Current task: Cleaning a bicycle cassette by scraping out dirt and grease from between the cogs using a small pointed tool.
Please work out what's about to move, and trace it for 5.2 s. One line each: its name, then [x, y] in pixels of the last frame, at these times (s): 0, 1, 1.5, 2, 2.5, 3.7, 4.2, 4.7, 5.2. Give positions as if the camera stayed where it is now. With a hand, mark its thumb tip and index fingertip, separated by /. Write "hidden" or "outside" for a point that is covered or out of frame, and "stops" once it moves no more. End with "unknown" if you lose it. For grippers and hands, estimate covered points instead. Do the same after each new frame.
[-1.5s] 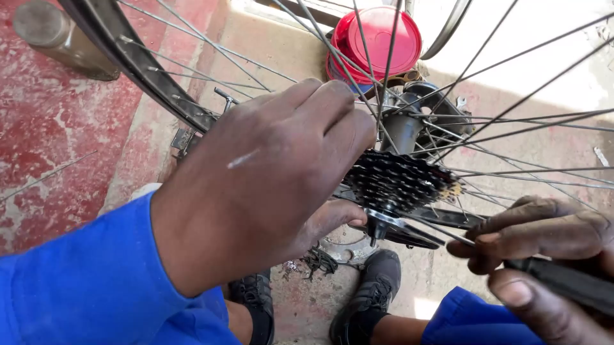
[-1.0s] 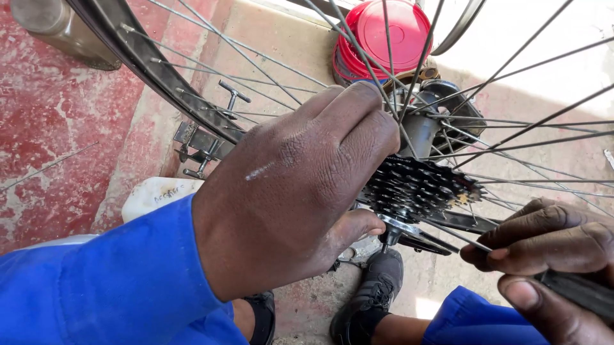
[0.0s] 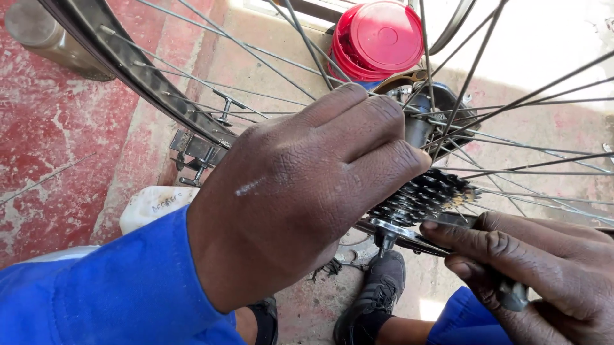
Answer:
black-handled screwdriver: [489, 273] [484, 269] [483, 267] [540, 258] [542, 264] [482, 223] [481, 225] [477, 223] [480, 217]
black cassette with spoked bicycle wheel: [416, 198] [421, 198] [426, 200] [438, 199] [456, 192] [399, 187] [401, 187] [414, 185] [436, 182]
left hand: [399, 180]/[421, 159] [391, 167]/[421, 154] [397, 168]/[425, 156] [403, 184]/[431, 168] [376, 185]/[393, 172] [329, 187]/[311, 188] [344, 199]/[340, 188] [362, 184]/[371, 172] [385, 207]/[410, 175]
right hand: [462, 270]/[427, 238] [456, 276]/[428, 238] [456, 279]/[430, 239] [548, 287]/[541, 276] [527, 278]/[522, 263] [504, 242]/[485, 251] [502, 242]/[481, 257] [497, 243]/[480, 256] [504, 235]/[482, 251]

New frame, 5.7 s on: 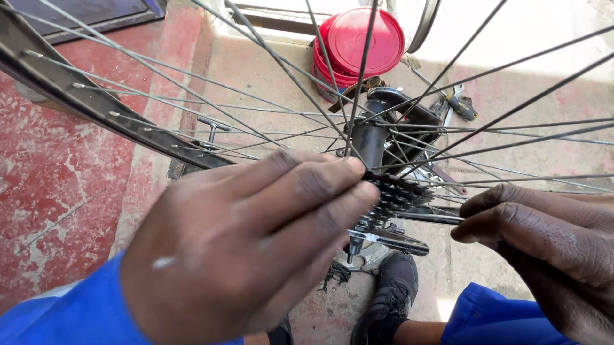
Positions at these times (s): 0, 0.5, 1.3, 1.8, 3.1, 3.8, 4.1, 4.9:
black-handled screwdriver: [455, 220] [470, 227] [533, 259] [528, 237] [460, 206] [443, 198] [438, 202] [457, 207]
black cassette with spoked bicycle wheel: [384, 199] [364, 200] [387, 190] [359, 193] [376, 195] [367, 195] [391, 190] [380, 199]
left hand: [344, 227]/[363, 187] [310, 204]/[295, 202] [385, 252]/[384, 204] [345, 251]/[281, 246] [360, 245]/[409, 208] [331, 220]/[332, 193] [357, 238]/[387, 199] [335, 238]/[371, 190]
right hand: [480, 239]/[462, 251] [487, 248]/[483, 267] [527, 277]/[507, 246] [552, 267]/[540, 230] [491, 232]/[471, 207] [475, 228]/[452, 195] [484, 246]/[450, 201] [490, 222]/[472, 206]

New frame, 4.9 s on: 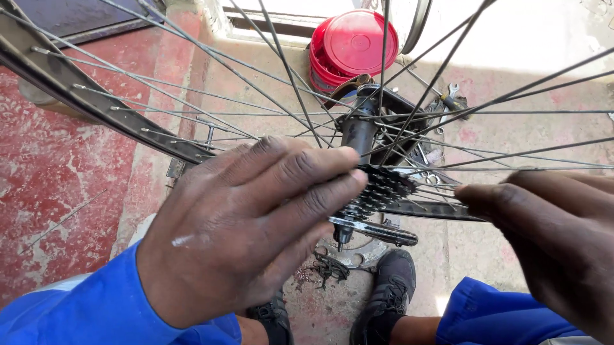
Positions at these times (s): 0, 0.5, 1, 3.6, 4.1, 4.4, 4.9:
black-handled screwdriver: [449, 199] [476, 204] [431, 195] hidden hidden hidden [405, 240]
black cassette with spoked bicycle wheel: [369, 190] [360, 189] [350, 188] [359, 191] [363, 194] [365, 194] [360, 192]
left hand: [327, 229]/[360, 181] [327, 219]/[344, 178] [282, 187]/[272, 180] [305, 228]/[292, 183] [310, 211]/[294, 194] [327, 224]/[349, 178] [302, 207]/[297, 183]
right hand: [481, 213]/[463, 198] [510, 223]/[492, 205] [467, 207]/[442, 189] unknown

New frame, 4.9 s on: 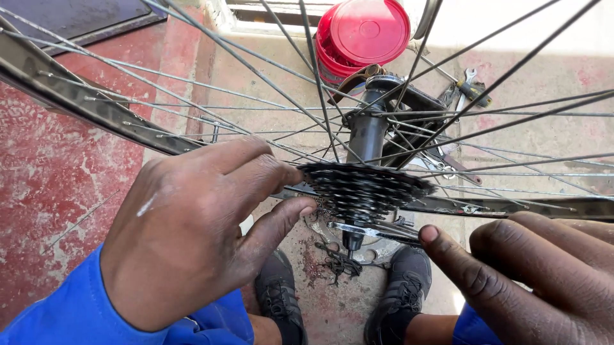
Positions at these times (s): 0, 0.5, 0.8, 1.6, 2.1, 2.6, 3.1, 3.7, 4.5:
left hand: [300, 209]/[293, 184] [309, 215]/[304, 197] [306, 220]/[313, 206] [315, 232]/[320, 202] [319, 224]/[321, 204] [311, 214]/[306, 209] [308, 219]/[301, 211] [304, 222]/[285, 214] [318, 229]/[324, 206]
right hand: [411, 332]/[422, 237] [414, 329]/[415, 237] [413, 324]/[408, 238] [412, 318]/[414, 236] [414, 315]/[416, 232] [416, 312]/[417, 236] [415, 317]/[411, 234] [408, 319]/[410, 235] [409, 312]/[416, 235]

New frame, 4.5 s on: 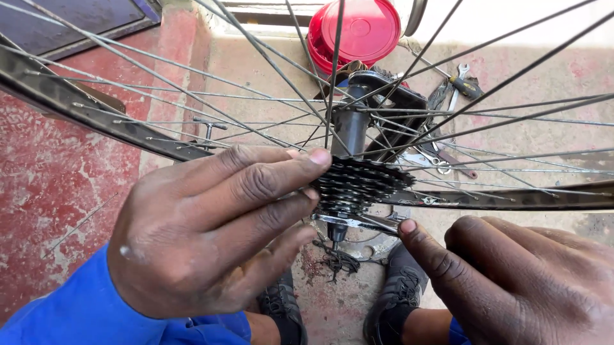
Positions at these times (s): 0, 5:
black-handled screwdriver: [392, 229] [426, 226]
left hand: [305, 225]/[310, 202] [302, 222]/[315, 175]
right hand: [400, 305]/[404, 229] [435, 249]/[433, 224]

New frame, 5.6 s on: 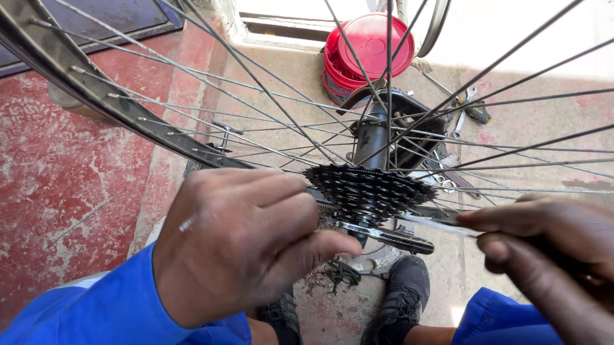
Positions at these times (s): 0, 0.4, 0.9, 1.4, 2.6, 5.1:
black-handled screwdriver: [470, 231] [471, 253] [419, 236] [420, 232] [421, 231] hidden
black cassette with spoked bicycle wheel: [367, 193] [385, 200] [374, 196] [377, 193] [373, 197] [383, 200]
left hand: [356, 240]/[280, 244] [342, 230]/[371, 191] [318, 208]/[337, 182] [328, 212]/[342, 178] [320, 217]/[324, 170] [336, 217]/[355, 173]
right hand: [489, 245]/[468, 223] [466, 263]/[431, 242] [466, 265]/[429, 244] [470, 266]/[430, 239] [473, 268]/[437, 234] unknown

